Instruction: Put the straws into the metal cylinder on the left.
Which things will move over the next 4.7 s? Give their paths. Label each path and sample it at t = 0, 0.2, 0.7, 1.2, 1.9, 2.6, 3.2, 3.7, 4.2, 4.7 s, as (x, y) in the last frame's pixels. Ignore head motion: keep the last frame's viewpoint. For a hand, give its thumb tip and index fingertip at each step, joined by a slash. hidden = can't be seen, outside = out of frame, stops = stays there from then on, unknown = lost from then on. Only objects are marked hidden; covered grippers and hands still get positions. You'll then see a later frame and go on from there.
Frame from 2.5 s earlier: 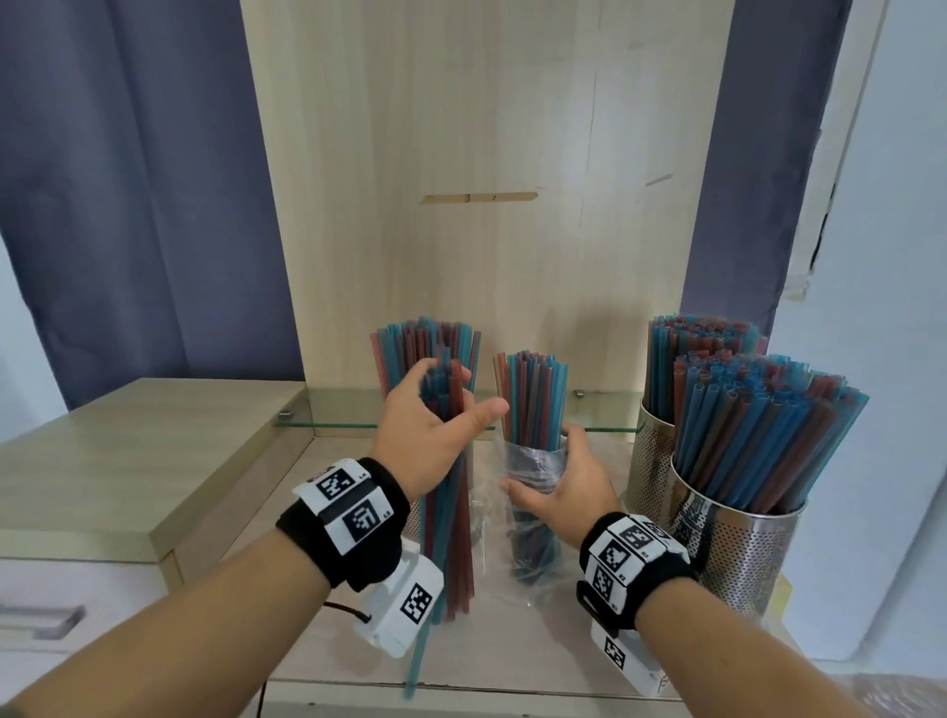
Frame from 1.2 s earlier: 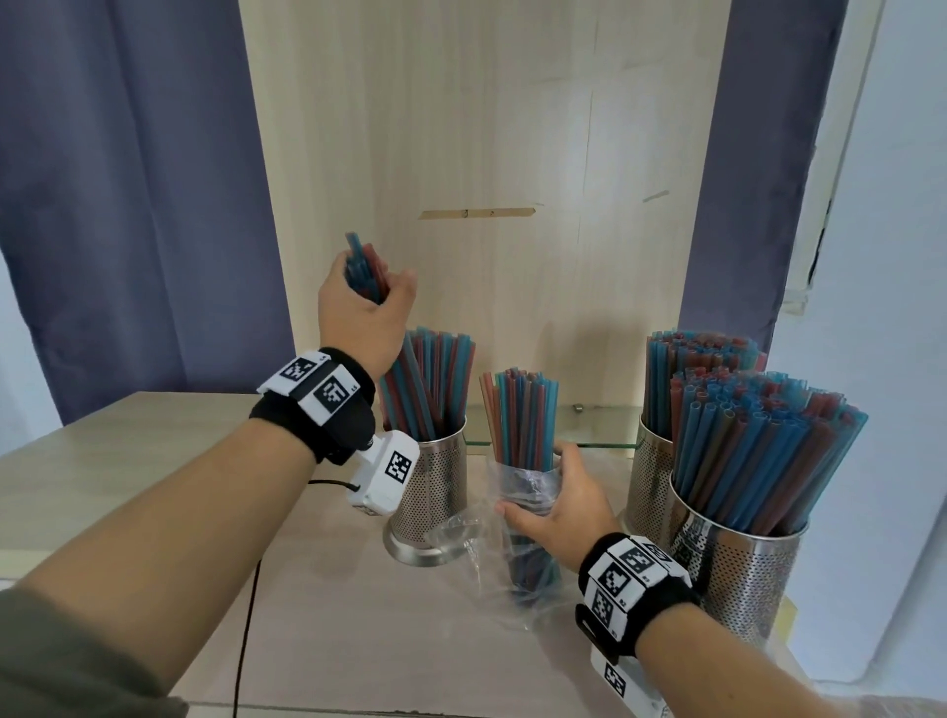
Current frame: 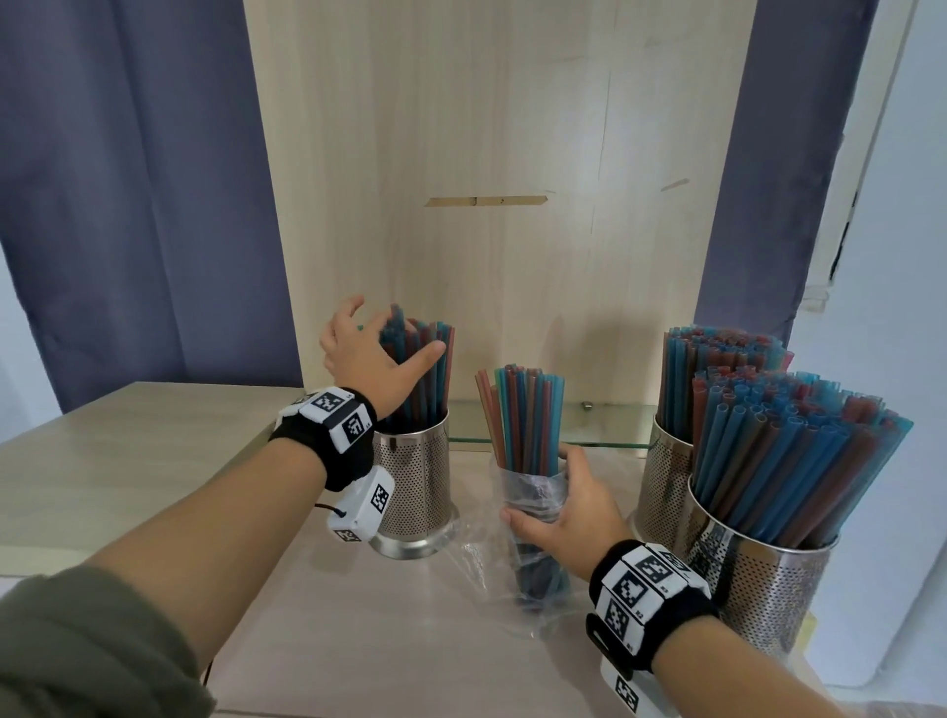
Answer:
bunch of blue and red straws: (531, 474) (532, 472) (532, 476) (537, 474) (532, 487) (536, 482) (518, 413) (526, 419) (542, 423) (552, 424)
perforated metal cylinder: (411, 486) (411, 486) (429, 494) (449, 520) (449, 529) stops
left hand: (444, 344)/(400, 317) (437, 349)/(360, 295) (445, 359)/(381, 334) (464, 372)/(383, 330) (564, 440)/(502, 393) (566, 425)/(546, 404) (536, 354)/(517, 348) (558, 366)/(534, 358) (587, 395)/(570, 371) (593, 395)/(578, 376)

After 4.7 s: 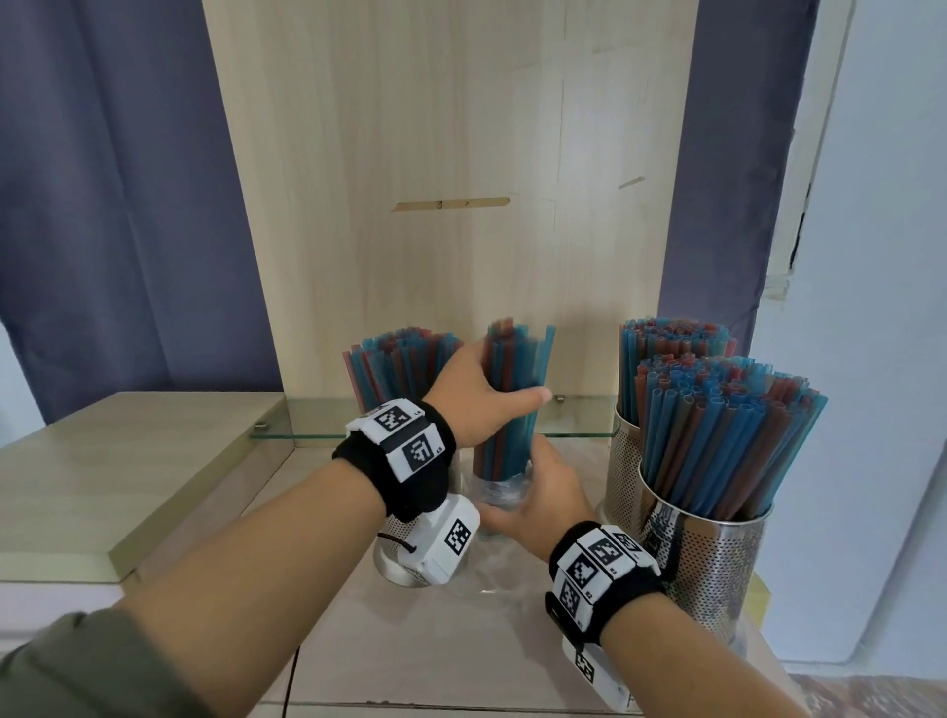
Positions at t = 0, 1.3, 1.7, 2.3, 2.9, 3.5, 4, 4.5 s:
bunch of blue and red straws: (509, 415) (479, 317) (437, 218) (296, 175) (303, 318) (333, 340) (360, 364) (377, 373)
small bunch of mostly blue straws: hidden (513, 463) (506, 473) (490, 481) (491, 482) (491, 485) (488, 489) (486, 491)
left hand: (545, 385)/(533, 368) (501, 230)/(494, 239) (429, 111)/(427, 117) outside/(227, 4) (300, 222)/(256, 196) (355, 273)/(319, 246) (386, 296)/(379, 308) (410, 311)/(397, 324)

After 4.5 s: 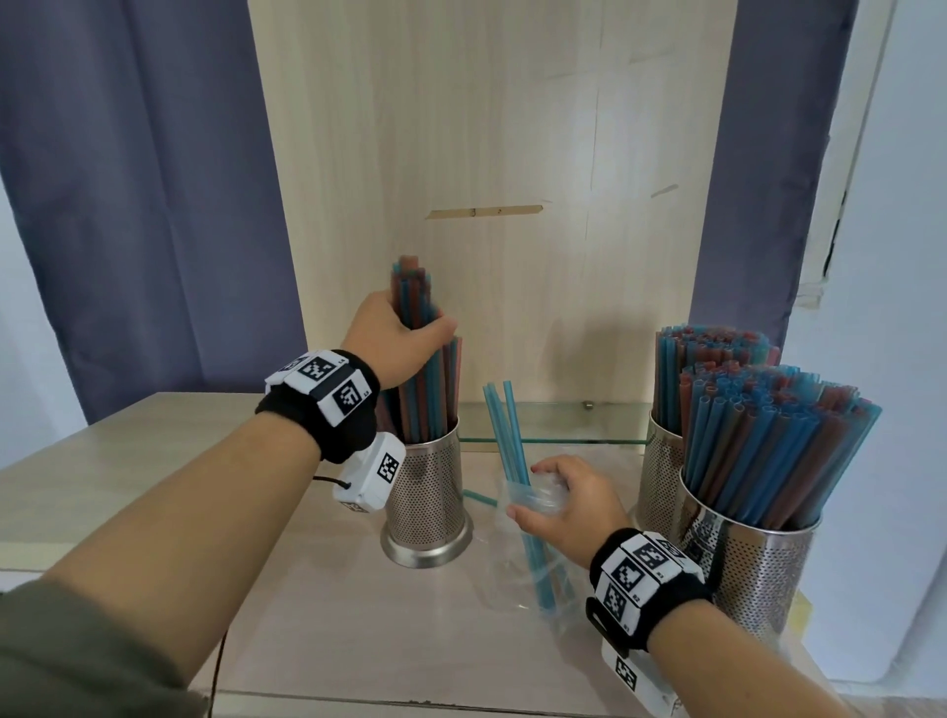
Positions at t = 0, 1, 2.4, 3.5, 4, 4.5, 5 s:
bunch of blue and red straws: (420, 378) (398, 409) hidden hidden hidden hidden hidden
small bunch of mostly blue straws: (522, 496) (521, 494) (420, 394) (390, 497) (415, 459) (303, 337) (341, 350)
single blue straw: (476, 496) (476, 496) (476, 496) (474, 449) (357, 475) hidden hidden
clear plastic bag: (528, 551) (515, 547) (559, 520) (557, 495) stops
left hand: (453, 318)/(440, 330) (427, 369)/(414, 332) (417, 332)/(431, 353) (405, 427)/(410, 447) (432, 377)/(444, 416) (271, 244)/(290, 299) (349, 266)/(342, 320)
right hand: (508, 505)/(531, 466) (509, 507)/(530, 469) (551, 525)/(568, 482) (549, 509)/(551, 502) (469, 518)/(462, 508) (467, 499)/(470, 429) (379, 470)/(427, 397)

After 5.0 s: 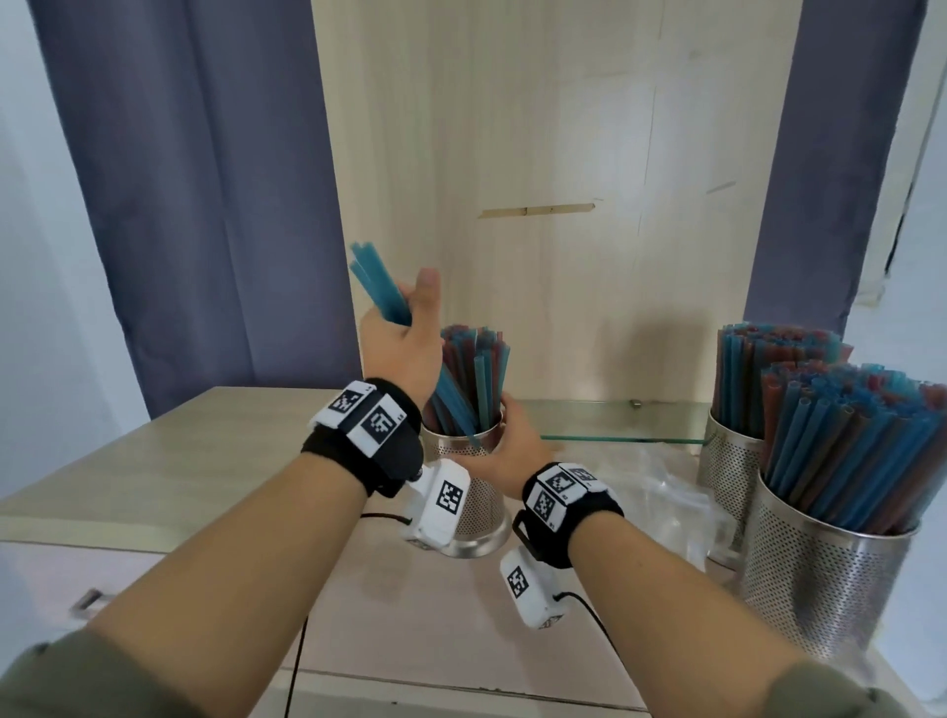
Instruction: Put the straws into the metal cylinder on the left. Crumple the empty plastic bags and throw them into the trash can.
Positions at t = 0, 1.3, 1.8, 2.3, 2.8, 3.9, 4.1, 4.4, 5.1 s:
clear plastic bag: (658, 503) (658, 503) (658, 503) (613, 501) (594, 514) (629, 682) (487, 637) (439, 620) (475, 629)
perforated metal cylinder: (473, 491) (463, 492) (466, 493) (468, 491) (469, 490) (473, 486) (473, 486) (467, 482) (531, 475)
left hand: (428, 264)/(420, 316) (483, 343)/(427, 271) (441, 392)/(389, 330) (484, 496)/(445, 432) (484, 493)/(437, 431) (572, 637)/(556, 489) (462, 622)/(474, 508) (438, 611)/(443, 505) (454, 615)/(453, 516)
right hand: (442, 463)/(483, 393) (441, 469)/(481, 416) (459, 469)/(503, 401) (591, 579)/(595, 500) (579, 547)/(615, 450) (604, 538)/(592, 451) (523, 468)/(552, 416) (446, 478)/(497, 407) (510, 461)/(566, 405)

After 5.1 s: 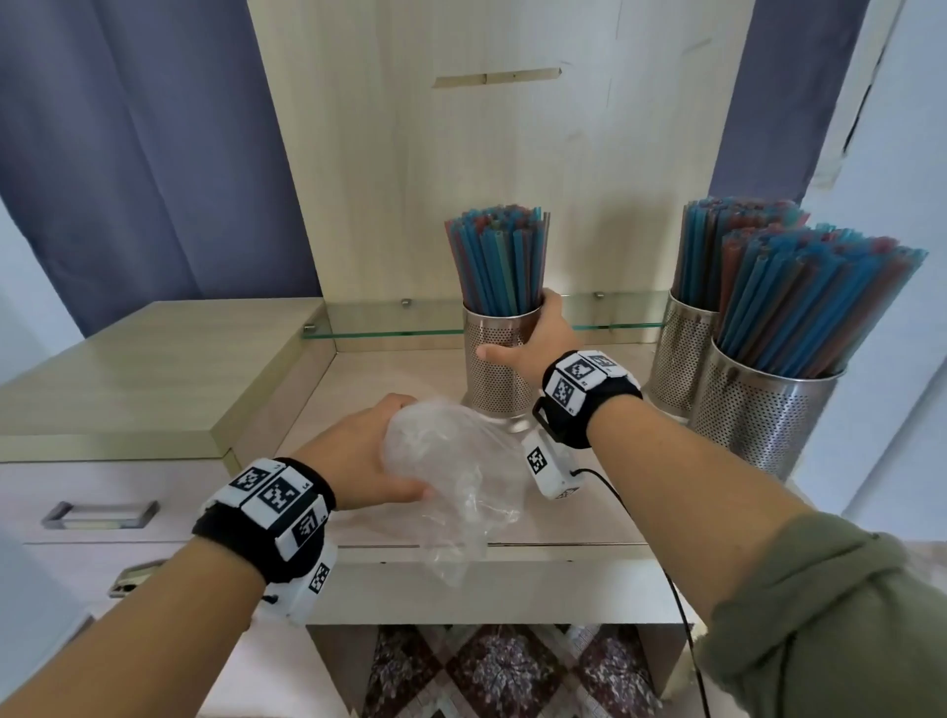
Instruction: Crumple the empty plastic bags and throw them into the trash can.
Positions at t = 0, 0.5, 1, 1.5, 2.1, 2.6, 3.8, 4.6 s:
clear plastic bag: (456, 474) (547, 486) (611, 486) (551, 449) (531, 434) (622, 435) (770, 467) outside
perforated metal cylinder: (756, 419) (756, 419) (713, 431) (608, 373) (599, 365) stops
left hand: (434, 487)/(427, 403) (510, 500)/(509, 405) (568, 505)/(556, 408) (522, 475)/(506, 393) (500, 466)/(464, 363) (629, 478)/(589, 314) (798, 535)/(698, 422) (797, 586)/(785, 527)
right hand: (479, 350)/(533, 294) (768, 428)/(848, 386) (683, 404)/(756, 329) (586, 356)/(653, 298) (595, 323)/(669, 273) (566, 528)/(601, 350) (686, 541)/(732, 417) outside

